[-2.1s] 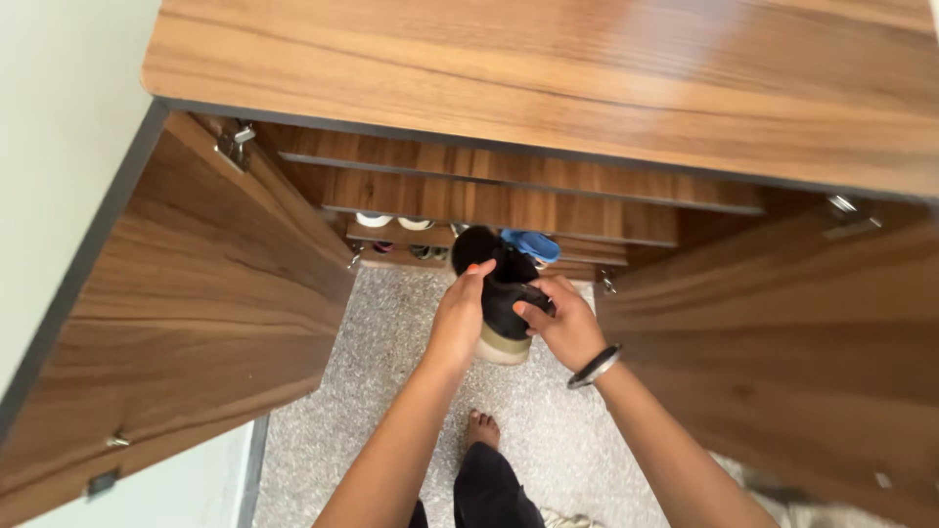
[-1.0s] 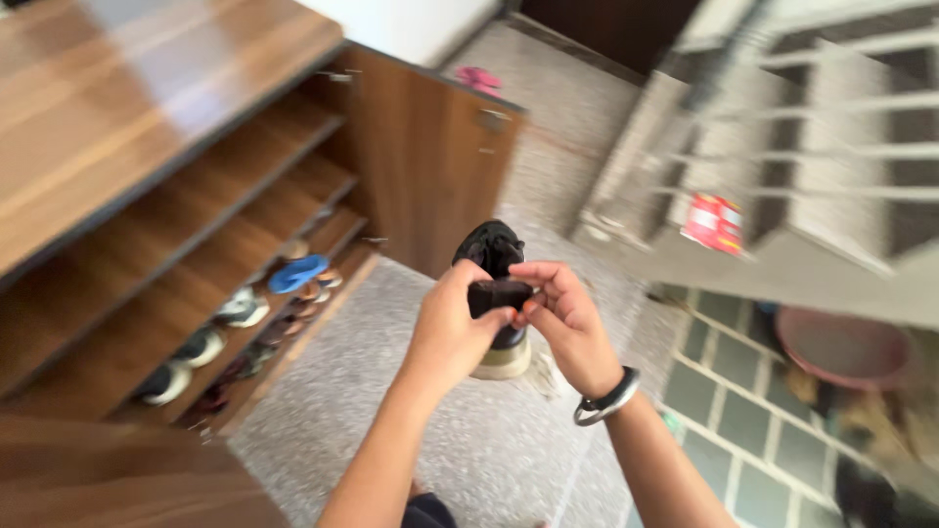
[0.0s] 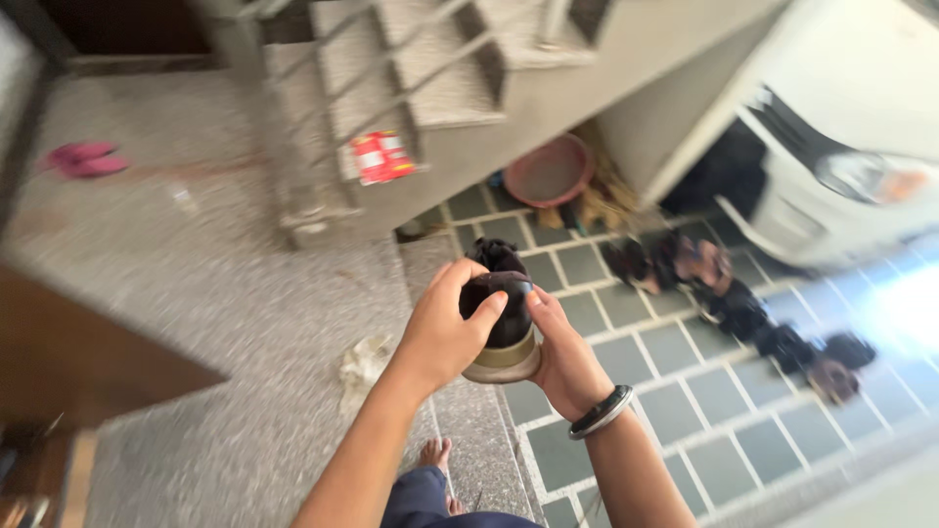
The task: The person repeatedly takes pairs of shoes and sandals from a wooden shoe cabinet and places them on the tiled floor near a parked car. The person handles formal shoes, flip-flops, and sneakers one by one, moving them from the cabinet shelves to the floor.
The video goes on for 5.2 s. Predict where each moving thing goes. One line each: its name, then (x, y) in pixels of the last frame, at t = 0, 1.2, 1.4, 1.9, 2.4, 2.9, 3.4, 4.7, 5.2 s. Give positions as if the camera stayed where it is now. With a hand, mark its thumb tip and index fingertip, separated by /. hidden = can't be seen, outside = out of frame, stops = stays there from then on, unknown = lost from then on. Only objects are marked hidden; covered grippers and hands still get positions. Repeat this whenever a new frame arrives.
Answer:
black sneaker with tan sole: (497, 311) (756, 315) (794, 311) (879, 264) outside outside (913, 225) (787, 251) (776, 250)
left hand: (499, 297)/(487, 283) (763, 289)/(761, 291) (794, 290)/(791, 286) (892, 247)/(889, 244) outside outside (903, 227)/(912, 219) (791, 272)/(794, 263) (781, 261)/(783, 257)
right hand: (541, 299)/(515, 285) (778, 343)/(790, 328) (814, 340)/(824, 327) (900, 285)/(903, 280) outside outside (921, 240)/(930, 237) (784, 275)/(798, 265) (776, 271)/(780, 262)

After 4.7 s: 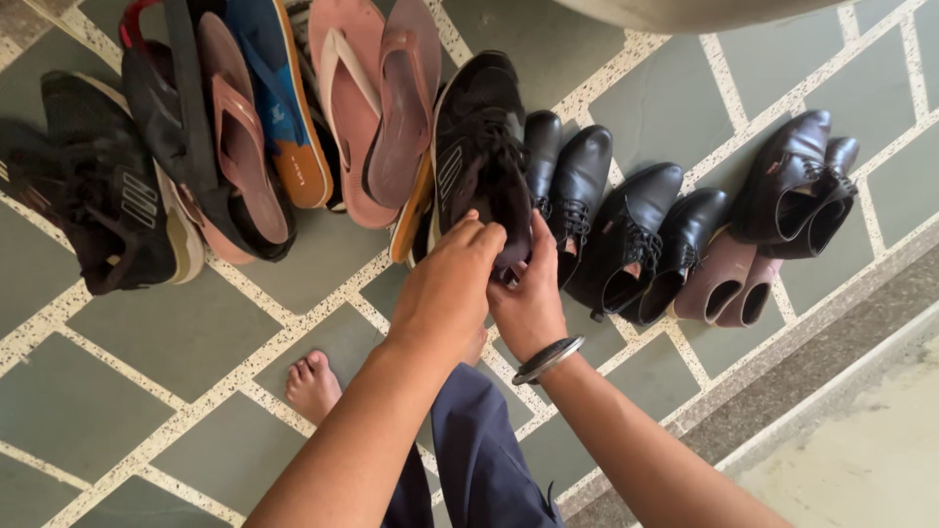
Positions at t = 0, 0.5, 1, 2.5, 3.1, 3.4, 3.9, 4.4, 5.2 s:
black sneaker with tan sole: (481, 158) (450, 146) (399, 152) hidden hidden hidden hidden hidden hidden
left hand: (478, 296)/(495, 243) (456, 221)/(465, 195) (400, 295)/(386, 242) unknown
right hand: (477, 273)/(533, 206) (465, 232)/(478, 188) (408, 262)/(402, 223) unknown

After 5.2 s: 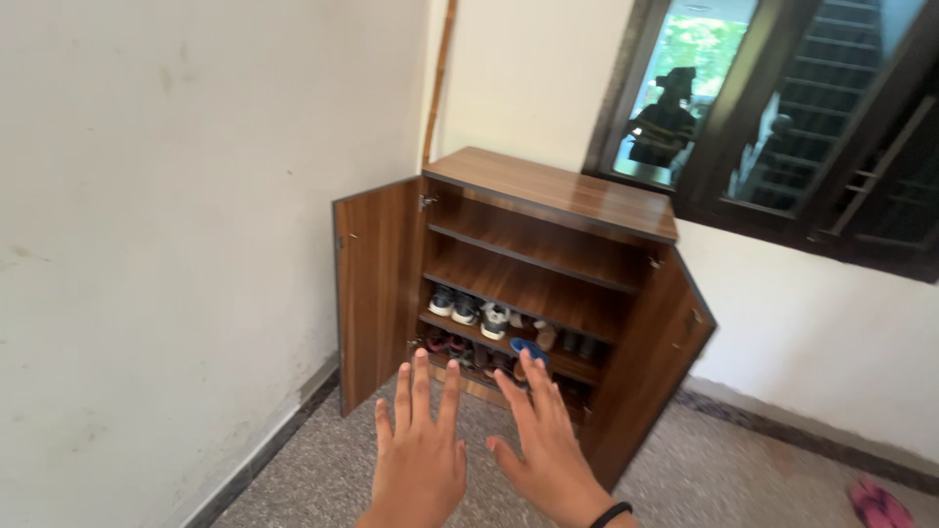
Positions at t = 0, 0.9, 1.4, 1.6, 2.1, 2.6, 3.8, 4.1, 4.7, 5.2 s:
left hand: (462, 444)/(452, 361) (394, 314)/(392, 276) (453, 282)/(454, 254) (461, 274)/(466, 246) (480, 262)/(482, 245) (477, 279)/(482, 257) (442, 315)/(448, 287) (446, 316)/(449, 288) (445, 313)/(452, 287) (460, 325)/(452, 325)
right hand: (488, 442)/(497, 371) (412, 306)/(423, 275) (470, 274)/(480, 255) (482, 265)/(493, 246) (490, 266)/(498, 249) (492, 281)/(498, 262) (456, 320)/(461, 305) (454, 320)/(458, 303) (459, 329)/(464, 317) (466, 339)/(467, 329)

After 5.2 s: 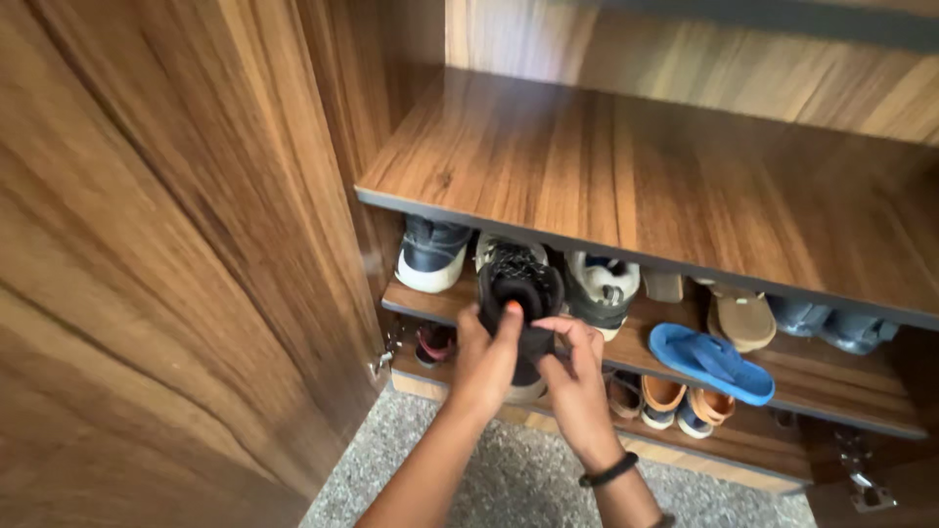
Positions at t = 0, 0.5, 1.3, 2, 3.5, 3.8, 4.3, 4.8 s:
beige and black high-top sneaker: (516, 305) (527, 319) (523, 317) (560, 380) (911, 505) outside hidden hidden
left hand: (513, 312)/(482, 304) (526, 346)/(479, 317) (516, 341)/(487, 328) (578, 435)/(536, 401) outside/(838, 490) outside unknown
right hand: (538, 358)/(540, 324) (568, 337)/(562, 323) (555, 334)/(544, 318) (625, 432)/(600, 434) outside outside unknown

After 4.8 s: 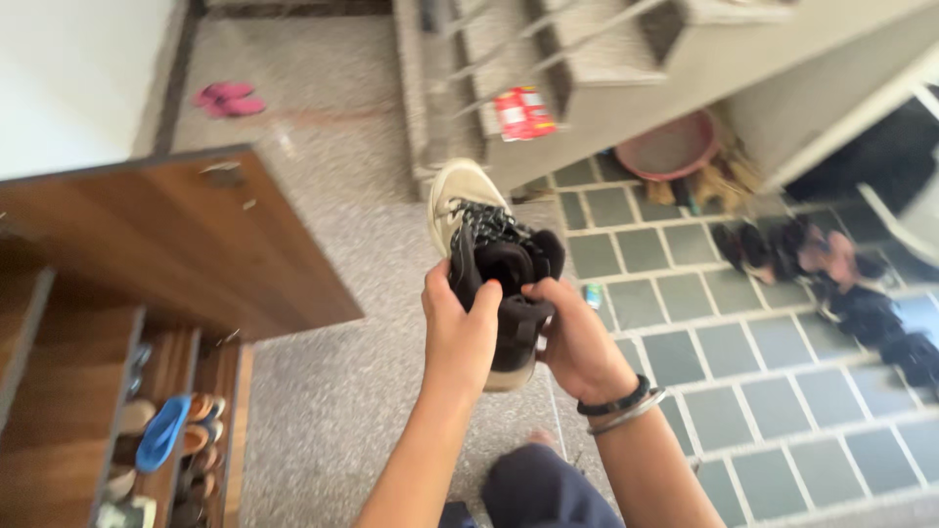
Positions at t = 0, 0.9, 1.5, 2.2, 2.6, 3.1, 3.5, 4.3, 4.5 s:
beige and black high-top sneaker: (491, 267) (878, 161) (936, 130) outside outside outside outside (889, 183) (870, 191)
left hand: (491, 284)/(451, 258) (867, 150)/(850, 137) outside/(926, 107) outside outside outside outside (894, 190)/(879, 184) (875, 196)/(860, 190)
right hand: (540, 287)/(529, 284) (922, 190)/(907, 189) outside outside outside outside outside (911, 202)/(902, 195) (891, 207)/(881, 199)

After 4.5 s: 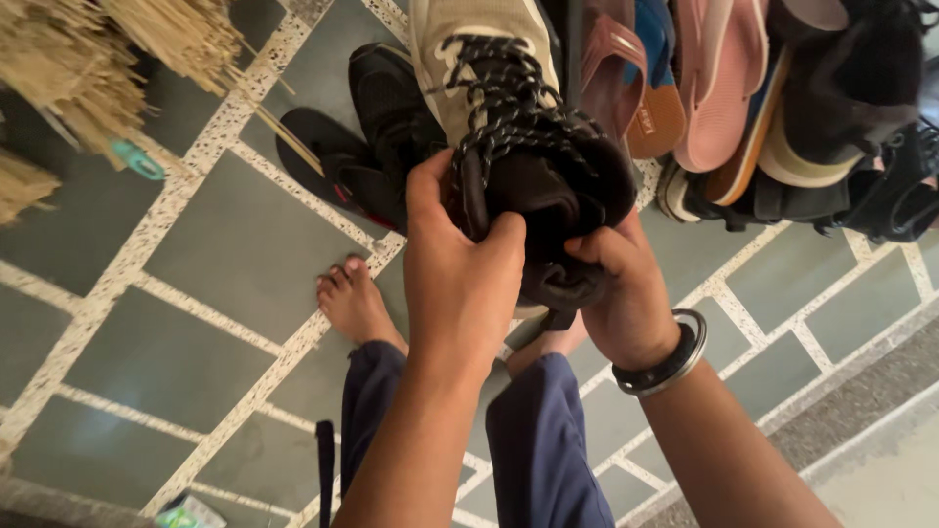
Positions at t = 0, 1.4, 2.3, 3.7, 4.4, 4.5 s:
beige and black high-top sneaker: (516, 147) (477, 80) hidden hidden hidden hidden
left hand: (510, 218)/(469, 154) (515, 161)/(487, 113) unknown
right hand: (584, 249)/(570, 165) (553, 136)/(554, 84) unknown

